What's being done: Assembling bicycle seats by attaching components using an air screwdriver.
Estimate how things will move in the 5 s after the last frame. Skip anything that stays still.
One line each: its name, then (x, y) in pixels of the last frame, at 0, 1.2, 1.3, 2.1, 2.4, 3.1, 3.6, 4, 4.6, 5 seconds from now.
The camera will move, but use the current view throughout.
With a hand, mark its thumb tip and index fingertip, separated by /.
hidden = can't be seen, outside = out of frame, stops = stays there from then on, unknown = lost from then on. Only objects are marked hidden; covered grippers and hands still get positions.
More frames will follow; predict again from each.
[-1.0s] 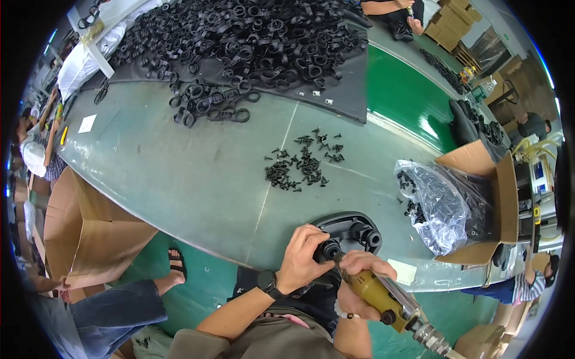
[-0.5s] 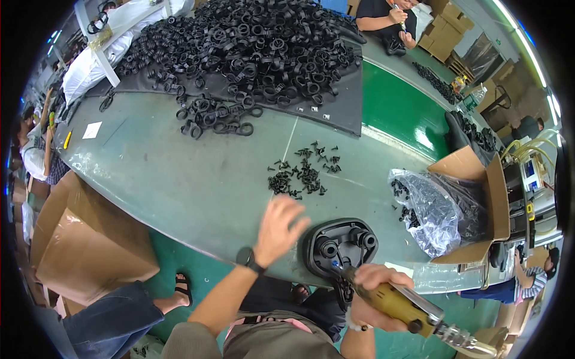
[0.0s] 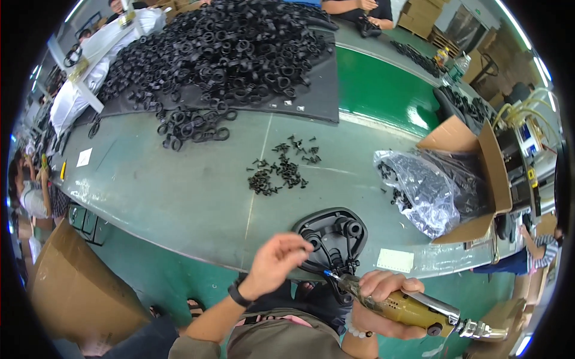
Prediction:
yellow air screwdriver: (402, 308) (395, 244) (393, 243) (420, 299) (418, 299) (404, 293) (403, 289) (401, 281) (396, 271) (396, 268)
black bicycle seat: (331, 242) (343, 234) (343, 235) (438, 59) stops
small black screw: hidden hidden hidden hidden hidden (333, 277) (342, 283) (339, 283) (350, 295) (350, 294)
left hand: (301, 252)/(302, 241) (340, 238)/(355, 221) (340, 238)/(355, 221) (320, 162)/(319, 156) (314, 181)/(316, 182) (331, 280)/(338, 271) (335, 282)/(345, 276) (337, 287)/(343, 278) (292, 239)/(289, 237) (291, 238)/(288, 237)
right hand: (421, 339)/(412, 280) (389, 261)/(383, 219) (386, 258)/(381, 219) (431, 321)/(415, 276) (432, 317)/(418, 274) (425, 305)/(405, 270) (430, 298)/(408, 267) (428, 282)/(406, 262) (410, 268)/(390, 262) (408, 266)/(388, 261)

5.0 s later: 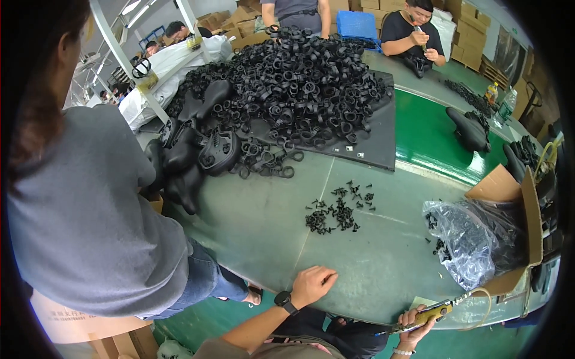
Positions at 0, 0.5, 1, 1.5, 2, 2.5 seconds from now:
left hand: (336, 274)/(334, 273) (329, 254)/(325, 253) (331, 223)/(322, 219) (335, 235)/(325, 234) (332, 229)/(329, 225) (332, 227)/(330, 224)

